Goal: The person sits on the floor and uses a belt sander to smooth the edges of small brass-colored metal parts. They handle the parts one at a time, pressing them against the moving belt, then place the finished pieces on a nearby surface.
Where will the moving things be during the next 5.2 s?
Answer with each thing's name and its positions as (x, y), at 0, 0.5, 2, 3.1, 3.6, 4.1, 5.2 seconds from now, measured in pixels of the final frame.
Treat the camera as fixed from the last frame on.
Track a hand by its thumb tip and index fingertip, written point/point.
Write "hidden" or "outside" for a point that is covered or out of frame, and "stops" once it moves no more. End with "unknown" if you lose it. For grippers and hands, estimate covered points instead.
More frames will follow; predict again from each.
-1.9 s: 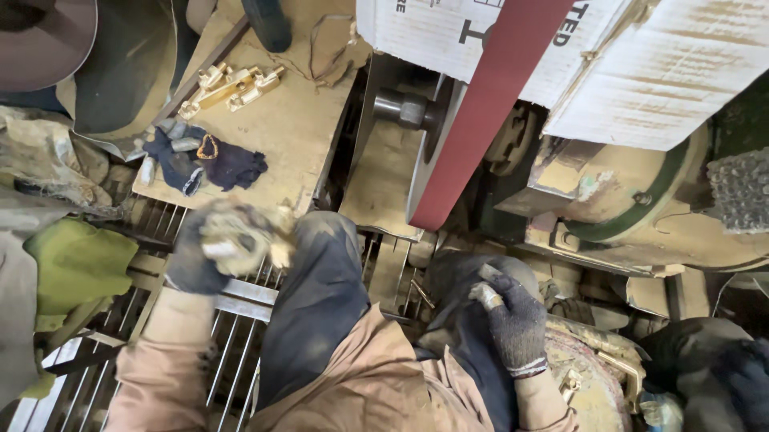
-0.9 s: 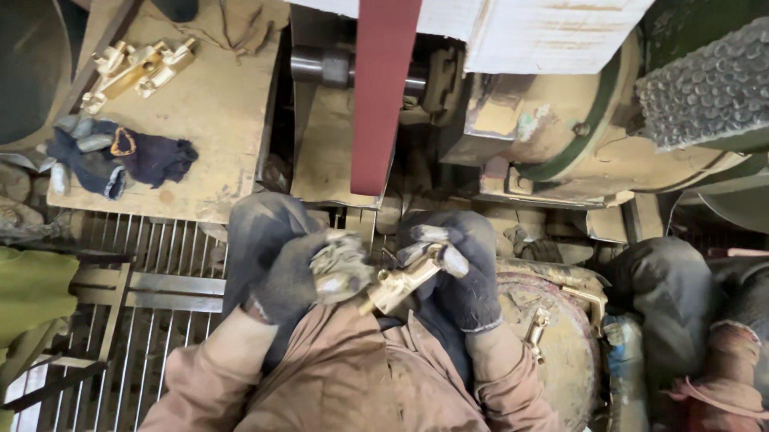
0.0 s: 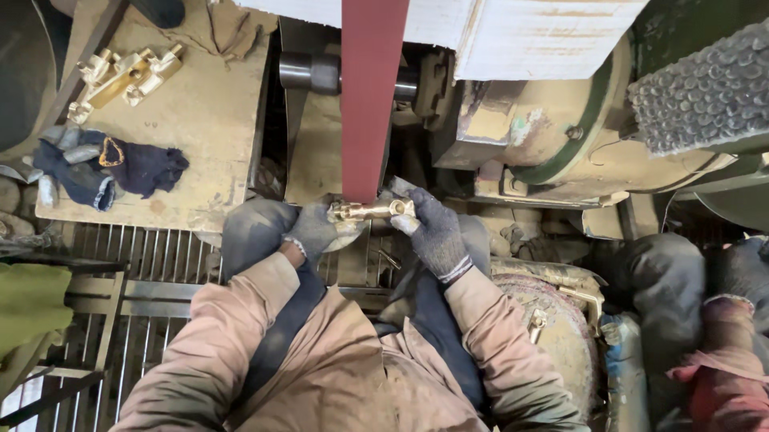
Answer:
brass faucet body: (373, 211) (369, 208) (360, 210) (356, 258) (346, 205) stops
dirty beige rag: (346, 232) (348, 237) (344, 247) (318, 267) (313, 221) stops
left hand: (366, 224)/(364, 199) (366, 231)/(364, 219) (359, 223)/(366, 217) (319, 267)/(334, 236) (324, 190)/(331, 171) (331, 196)/(332, 183) (324, 191)/(332, 190)
right hand: (394, 219)/(405, 194) (385, 200)/(397, 174) (378, 170)/(372, 174) (398, 280)/(404, 261) (380, 219)/(380, 199) (382, 200)/(375, 203) (379, 207)/(378, 205)

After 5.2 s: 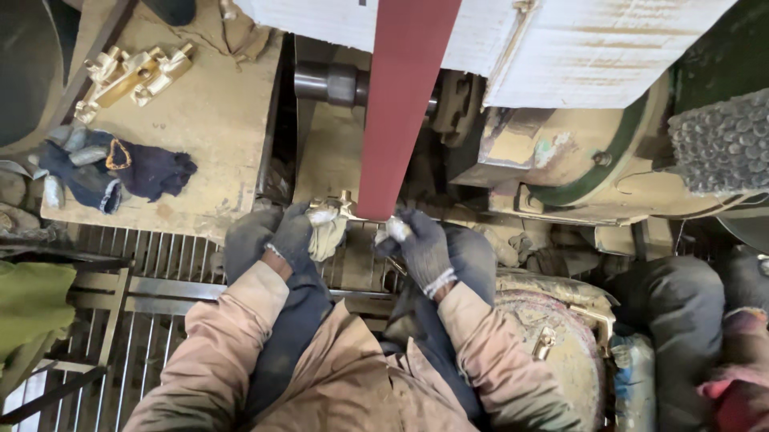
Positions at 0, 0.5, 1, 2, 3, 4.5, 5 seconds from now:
brass faucet body: (353, 214) (351, 215) (355, 235) (368, 295) (357, 220) (388, 323) (380, 261)
dirty beige rag: (326, 235) (326, 233) (316, 262) (327, 325) (324, 242) (347, 328) (336, 283)
left hand: (335, 204)/(343, 202) (333, 196)/(344, 201) (324, 231)/(333, 226) (336, 315)/(335, 272) (338, 200)/(359, 210) (363, 340)/(367, 298) (352, 287)/(348, 254)
right hand: (391, 222)/(390, 219) (389, 228)/(383, 223) (391, 246)/(386, 230) (415, 310)/(418, 281) (389, 228)/(385, 225) (434, 353)/(414, 308) (408, 278)/(412, 247)

